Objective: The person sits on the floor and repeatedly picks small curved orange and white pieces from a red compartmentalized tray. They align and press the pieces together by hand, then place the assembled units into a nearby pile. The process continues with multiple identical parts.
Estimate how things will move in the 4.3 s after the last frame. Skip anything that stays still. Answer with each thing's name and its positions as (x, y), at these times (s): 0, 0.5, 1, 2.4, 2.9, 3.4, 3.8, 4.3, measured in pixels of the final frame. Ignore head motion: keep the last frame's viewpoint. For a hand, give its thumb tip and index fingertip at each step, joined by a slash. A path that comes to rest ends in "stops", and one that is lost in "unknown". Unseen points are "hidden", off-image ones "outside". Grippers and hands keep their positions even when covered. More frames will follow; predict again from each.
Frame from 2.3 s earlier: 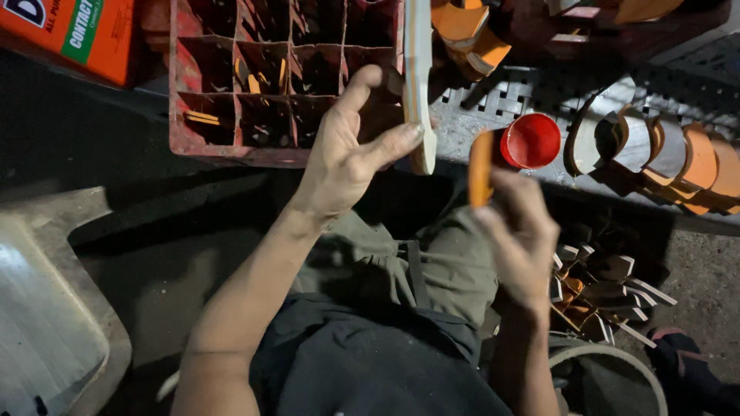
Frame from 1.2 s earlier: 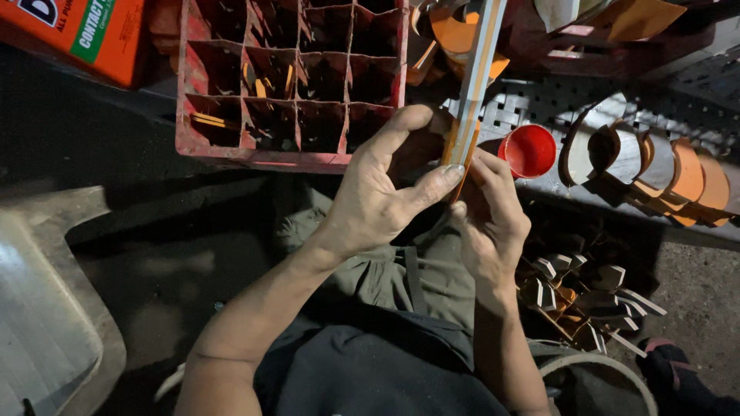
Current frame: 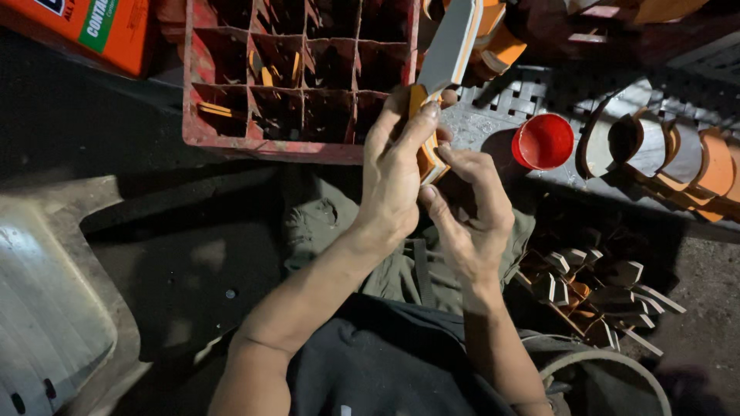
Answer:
white knife-shaped layered piece: (441, 81) (441, 83) (442, 87) (462, 96) (455, 94) (451, 92) stops
curved orange handle piece: (441, 144) (432, 156) (434, 157) (451, 163) (440, 160) (430, 168) (432, 167) (437, 160)
left hand: (427, 108)/(436, 90) (431, 128)/(432, 88) (427, 130)/(425, 90) (438, 138)/(444, 103) (435, 136)/(437, 92) (433, 143)/(432, 95) (437, 143)/(437, 88) (429, 132)/(438, 85)
right hand: (421, 190)/(444, 157) (420, 191)/(441, 153) (413, 191)/(434, 159) (414, 221)/(464, 113) (418, 205)/(462, 111) (405, 203)/(458, 117) (405, 218)/(460, 106) (409, 215)/(453, 117)

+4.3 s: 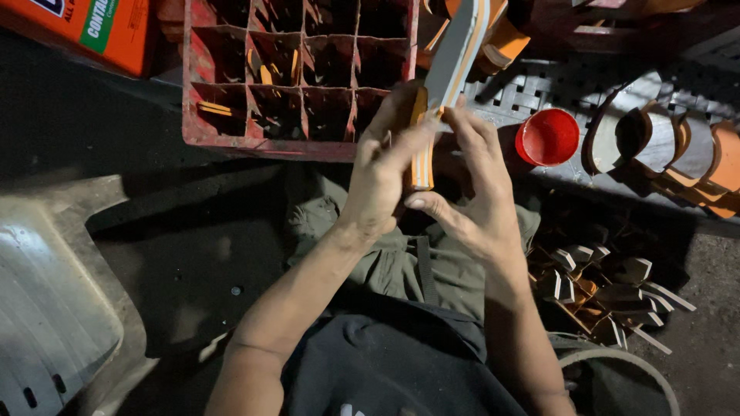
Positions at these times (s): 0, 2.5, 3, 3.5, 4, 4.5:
white knife-shaped layered piece: hidden hidden (374, 12) (441, 44) (439, 58) (418, 64)
curved orange handle piece: (266, 75) (266, 75) hidden hidden hidden (282, 65)
curved orange handle piece: (251, 59) (251, 59) hidden hidden hidden (287, 103)
right hand: (404, 211)/(448, 112) (476, 8)/outside (368, 121)/(370, 40) (410, 150)/(425, 101) (407, 153)/(418, 106) (398, 156)/(398, 101)

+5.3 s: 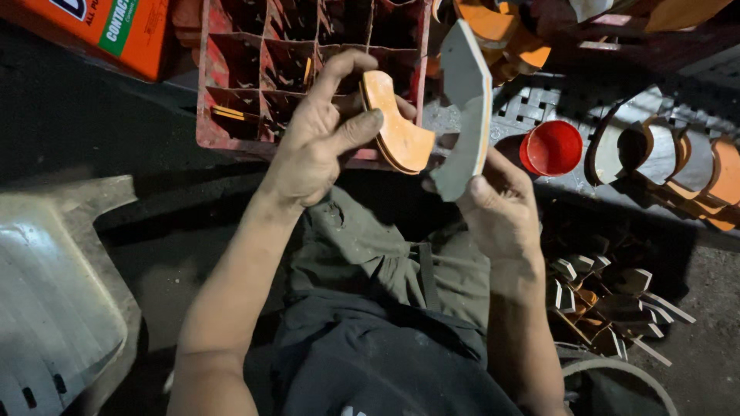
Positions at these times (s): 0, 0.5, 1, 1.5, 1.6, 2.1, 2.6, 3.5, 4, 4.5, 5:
white knife-shaped layered piece: (472, 110) (459, 122) (454, 122) (448, 122) (448, 122) (439, 113) (415, 93) (441, 82) (453, 78) (437, 81) (443, 87)
curved orange handle piece: (394, 125) (444, 147) (447, 148) (447, 151) (446, 151) (433, 149) (404, 148) (428, 130) (435, 142) (422, 142) (431, 137)
curved orange handle piece: (383, 144) (435, 153) (438, 157) (437, 159) (436, 158) (428, 149) (423, 199) (450, 146) (453, 151) (442, 141) (443, 145)
left hand: (382, 119)/(386, 67) (459, 125)/(447, 91) (457, 126)/(441, 106) (460, 127)/(442, 109) (455, 130)/(437, 111) (449, 143)/(431, 94) (402, 120)/(400, 78) (429, 162)/(432, 116) (444, 176)/(437, 115) (408, 112)/(425, 88) (429, 127)/(442, 103)
right hand: (477, 184)/(456, 141) (492, 168)/(451, 135) (474, 168)/(444, 133) (471, 168)/(440, 134) (463, 177)/(439, 138) (434, 200)/(443, 133) (420, 233)/(440, 180) (435, 202)/(458, 140) (435, 200)/(460, 146) (429, 192)/(458, 153) (432, 189)/(451, 162)

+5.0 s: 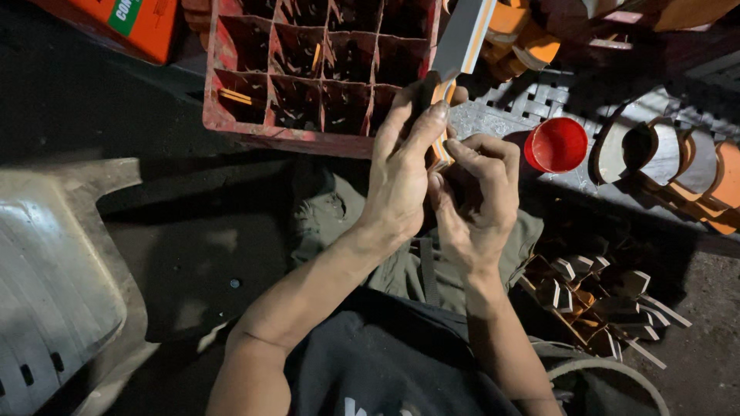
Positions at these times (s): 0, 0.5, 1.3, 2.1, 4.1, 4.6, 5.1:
white knife-shaped layered piece: (451, 69) (451, 68) (443, 88) (448, 92) outside outside hidden
curved orange handle piece: (436, 121) (430, 127) (434, 146) (438, 155) hidden hidden hidden
curved orange handle piece: (449, 129) (448, 128) (451, 148) (454, 155) hidden hidden hidden
left hand: (434, 111)/(449, 87) (410, 106)/(439, 84) (449, 117)/(445, 95) (443, 127)/(451, 114) outside unknown
right hand: (436, 175)/(456, 147) (421, 191)/(461, 151) (438, 179)/(462, 161) (443, 188)/(470, 169) (514, 66)/outside (503, 41)/outside (427, 105)/(441, 8)

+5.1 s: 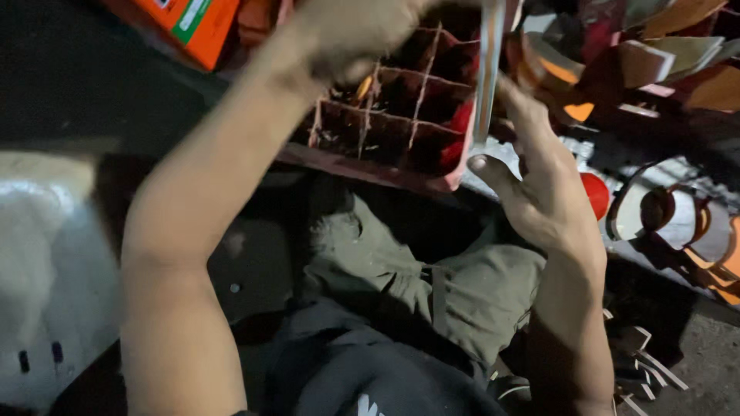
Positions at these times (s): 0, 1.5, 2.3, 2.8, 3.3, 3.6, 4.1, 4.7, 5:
white knife-shaped layered piece: (489, 64) (534, 162) (538, 183) (527, 185) (523, 185) (523, 182) (519, 172) (508, 168) (519, 174)
curved orange handle piece: (365, 87) (470, 147) (505, 200) (506, 198) (504, 199) (504, 198) (499, 197) (486, 190) (488, 200)
curved orange handle piece: hidden (473, 154) (508, 203) (507, 206) (504, 206) (503, 203) (502, 197) (489, 188) (492, 198)
left hand: (466, 8)/outside (436, 114)/(460, 88) (524, 200)/(521, 155) (531, 194)/(517, 173) (532, 193)/(516, 173) (529, 199)/(513, 172) (515, 211)/(503, 158) (503, 193)/(489, 144) (498, 195)/(510, 160)
right hand: (471, 160)/(500, 77) (529, 235)/(510, 176) (557, 223)/(520, 192) (541, 221)/(514, 186) (540, 220)/(504, 193) (533, 228)/(502, 198) (504, 229)/(490, 205) (485, 243)/(539, 184) (482, 255)/(542, 200)

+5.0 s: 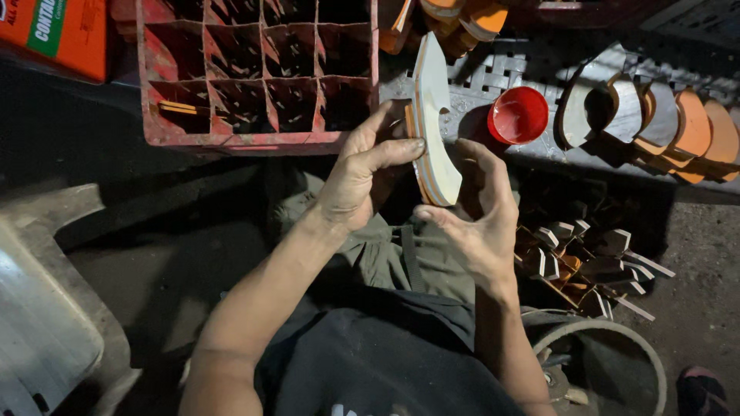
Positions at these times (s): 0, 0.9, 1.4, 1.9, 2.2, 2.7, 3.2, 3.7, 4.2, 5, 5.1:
white knife-shaped layered piece: (431, 118) (417, 78) (416, 82) (429, 83) (425, 73) (429, 78) (417, 80) (414, 84) (426, 88) (434, 78) (434, 78)
curved orange handle piece: (416, 153) (404, 133) (405, 139) (414, 140) (401, 134) (408, 122) (398, 124) (393, 130) (398, 132) (407, 122) (408, 122)
curved orange handle piece: (410, 150) (439, 143) (427, 151) (431, 153) (421, 140) (423, 144) (419, 143) (410, 146) (414, 160) (419, 147) (419, 147)
left hand: (412, 145)/(423, 105) (399, 166)/(410, 107) (399, 172)/(410, 119) (414, 171)/(416, 114) (389, 114)/(408, 88) (414, 122)/(420, 97) (414, 121)/(415, 89) (409, 127)/(410, 82) (413, 142)/(413, 95) (419, 128)/(422, 82) (419, 130)/(422, 87)
right hand: (412, 212)/(465, 141) (425, 200)/(450, 137) (412, 207)/(430, 144) (415, 200)/(434, 144) (412, 199)/(444, 137) (409, 185)/(431, 158) (406, 187)/(433, 150) (383, 213)/(454, 105) (390, 207)/(436, 95) (403, 192)/(448, 94) (403, 190)/(450, 95)

